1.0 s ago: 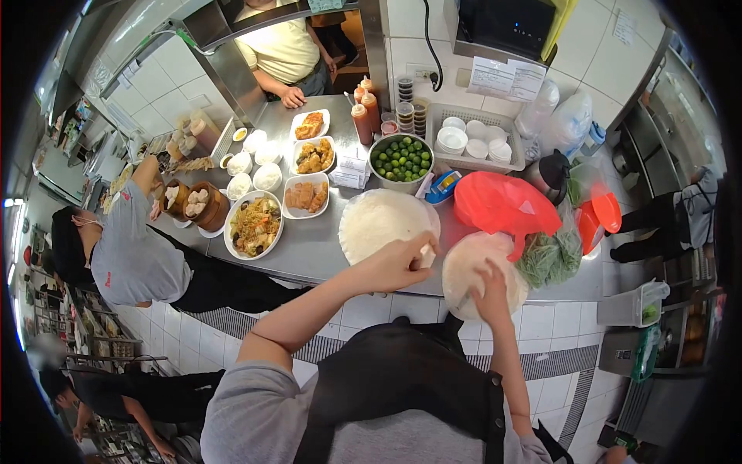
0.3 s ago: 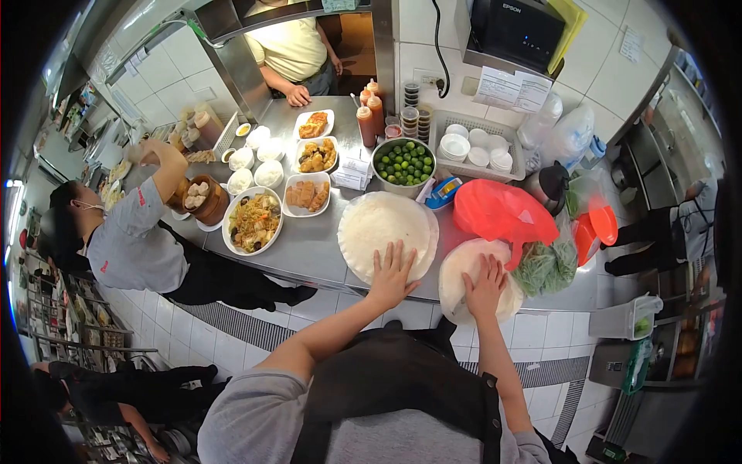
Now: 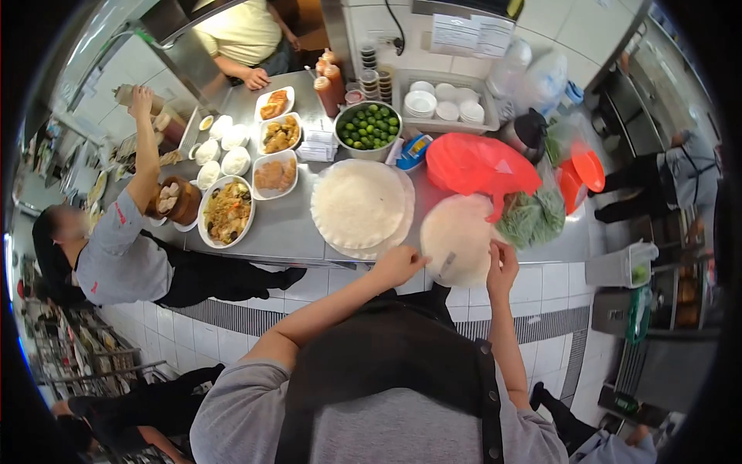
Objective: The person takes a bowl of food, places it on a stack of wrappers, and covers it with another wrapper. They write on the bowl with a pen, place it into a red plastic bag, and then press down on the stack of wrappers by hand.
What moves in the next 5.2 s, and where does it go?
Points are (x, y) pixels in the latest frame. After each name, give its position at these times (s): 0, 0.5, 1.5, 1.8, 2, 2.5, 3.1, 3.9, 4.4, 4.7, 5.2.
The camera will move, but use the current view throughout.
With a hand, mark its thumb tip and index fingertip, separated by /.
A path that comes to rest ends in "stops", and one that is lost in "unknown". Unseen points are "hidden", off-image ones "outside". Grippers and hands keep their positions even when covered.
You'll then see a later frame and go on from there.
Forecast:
left hand: (430, 261)/(411, 262) (441, 260)/(441, 268) (453, 250)/(452, 250) (448, 249)/(447, 247) (451, 245)/(449, 238) (427, 234)/(423, 213) (423, 237)/(412, 216) (426, 257)/(402, 223) (416, 247)/(400, 216) (422, 219)/(410, 190) (444, 228)/(439, 200)
right hand: (493, 248)/(495, 243) (497, 269)/(492, 269) (491, 265)/(491, 260) (486, 271)/(496, 261) (485, 272)/(495, 261) (457, 272)/(468, 262) (451, 272)/(456, 264) (445, 272)/(438, 271) (439, 278)/(433, 277) (434, 244)/(430, 239) (445, 224)/(452, 200)

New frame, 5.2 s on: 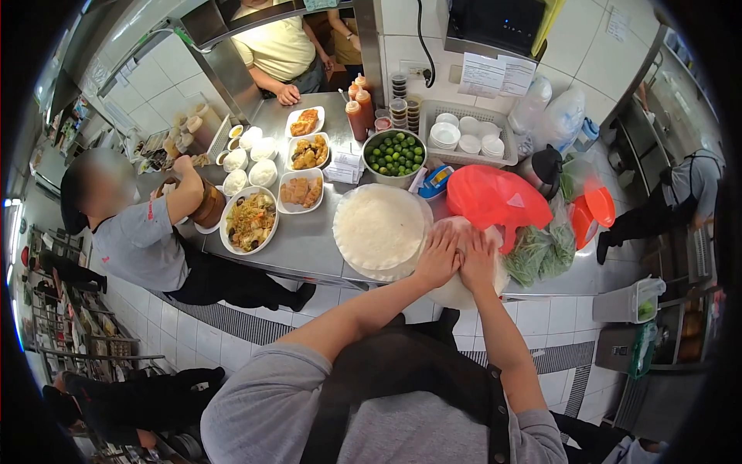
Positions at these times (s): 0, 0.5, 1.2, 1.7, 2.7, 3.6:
left hand: (459, 256)/(457, 229) (466, 277)/(464, 233) (477, 272)/(470, 228) (461, 295)/(465, 252) (426, 245)/(413, 216) (425, 249)/(428, 243)
right hand: (460, 253)/(468, 230) (468, 255)/(482, 229) (472, 252)/(486, 227) (472, 249)/(485, 225) (464, 267)/(474, 241) (456, 261)/(469, 238)

